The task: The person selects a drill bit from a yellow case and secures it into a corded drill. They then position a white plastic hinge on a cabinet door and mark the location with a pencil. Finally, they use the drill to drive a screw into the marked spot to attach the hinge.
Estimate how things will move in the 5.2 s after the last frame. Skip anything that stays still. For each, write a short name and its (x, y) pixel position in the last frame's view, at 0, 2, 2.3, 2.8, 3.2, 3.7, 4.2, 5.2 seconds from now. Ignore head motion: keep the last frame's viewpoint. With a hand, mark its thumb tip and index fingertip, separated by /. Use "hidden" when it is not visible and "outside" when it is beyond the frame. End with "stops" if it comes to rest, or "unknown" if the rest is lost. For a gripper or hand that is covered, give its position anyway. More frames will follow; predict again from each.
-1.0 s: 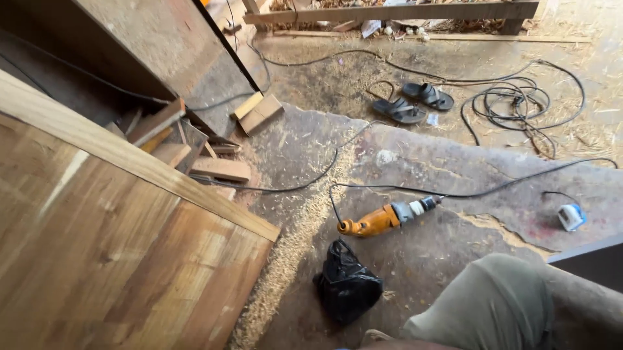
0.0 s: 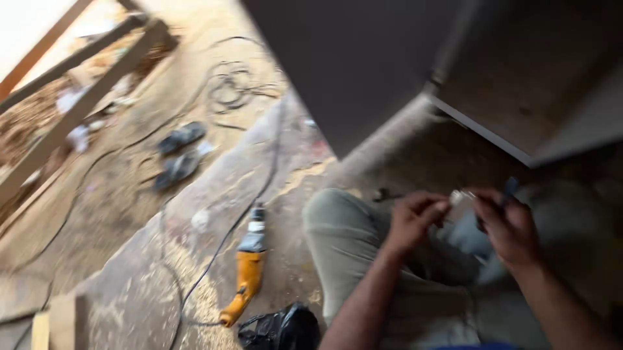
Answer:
white plastic hinge (catch): (459, 199) outside outside outside outside outside outside outside
blue pencil: (508, 192) outside outside outside outside outside outside outside
left hand: (443, 205)/(446, 203) outside outside outside outside outside outside outside
right hand: (480, 203)/(469, 197) outside outside outside outside outside outside outside

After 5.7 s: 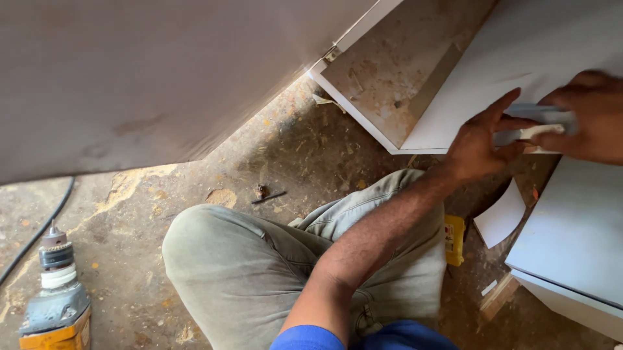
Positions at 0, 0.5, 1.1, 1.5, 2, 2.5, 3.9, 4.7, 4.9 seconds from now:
white plastic hinge (catch): (541, 133) (547, 135) (543, 138) hidden hidden hidden (361, 146) (361, 139) (362, 137)
blue pencil: (535, 110) (538, 123) (530, 90) (509, 103) (485, 102) (478, 102) (377, 155) (377, 157) (379, 170)
left hand: (528, 147)/(517, 87) (531, 148)/(519, 94) (528, 152)/(516, 107) (530, 151)/(515, 110) (528, 152)/(515, 127) (529, 152)/(512, 125) (366, 154)/(352, 134) (367, 129)/(359, 110) (374, 120)/(364, 107)
right hand: (546, 132)/(550, 103) (553, 147)/(565, 123) (525, 93)/(523, 100) (503, 111)/(520, 112) (510, 130)/(511, 112) (504, 125)/(508, 112) (372, 162)/(381, 157) (370, 169)/(381, 158) (372, 154)/(377, 149)

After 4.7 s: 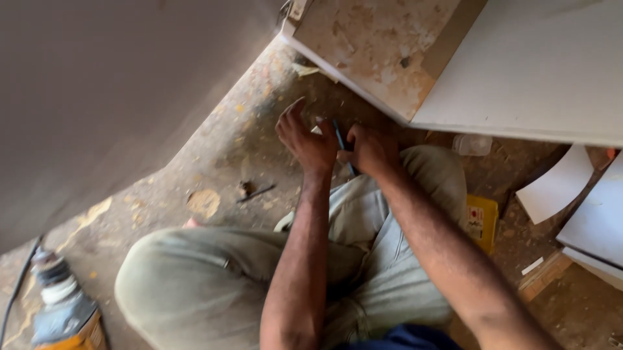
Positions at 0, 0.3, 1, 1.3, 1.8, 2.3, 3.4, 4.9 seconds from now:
white plastic hinge (catch): (317, 129) (318, 128) (316, 149) stops
blue pencil: (343, 146) (343, 164) (349, 167) stops
orange corded drill: (66, 319) (66, 319) (66, 319) (112, 324) outside (346, 338) (422, 127) (424, 155)
left hand: (318, 120)/(303, 99) (324, 108)/(308, 94) outside (120, 312)/(44, 325) outside outside/(257, 337) (324, 145)/(268, 133) (309, 164)/(281, 138)
right hand: (338, 159)/(352, 144) (338, 142)/(345, 134) (379, 127)/(382, 133) (359, 155)/(363, 153) outside outside (548, 226)/(541, 165) (528, 277)/(545, 212)

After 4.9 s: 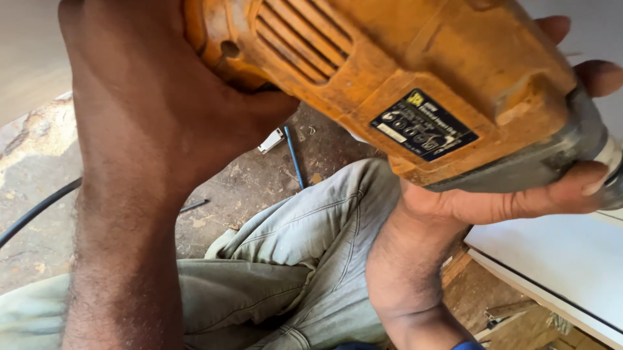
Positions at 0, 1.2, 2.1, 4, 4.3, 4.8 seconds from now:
orange corded drill: (419, 87) (427, 81) (423, 79) (432, 81) (444, 75) (436, 72)
left hand: (281, 81)/(236, 17) (274, 72)/(226, 7) (266, 68)/(218, 33) (266, 67)/(231, 38) (267, 61)/(232, 35) (264, 60)/(229, 33)
right hand: (605, 182)/(602, 84) outside (584, 161)/(555, 73) (592, 63)/outside (487, 120)/(528, 73) (480, 119)/(585, 71)

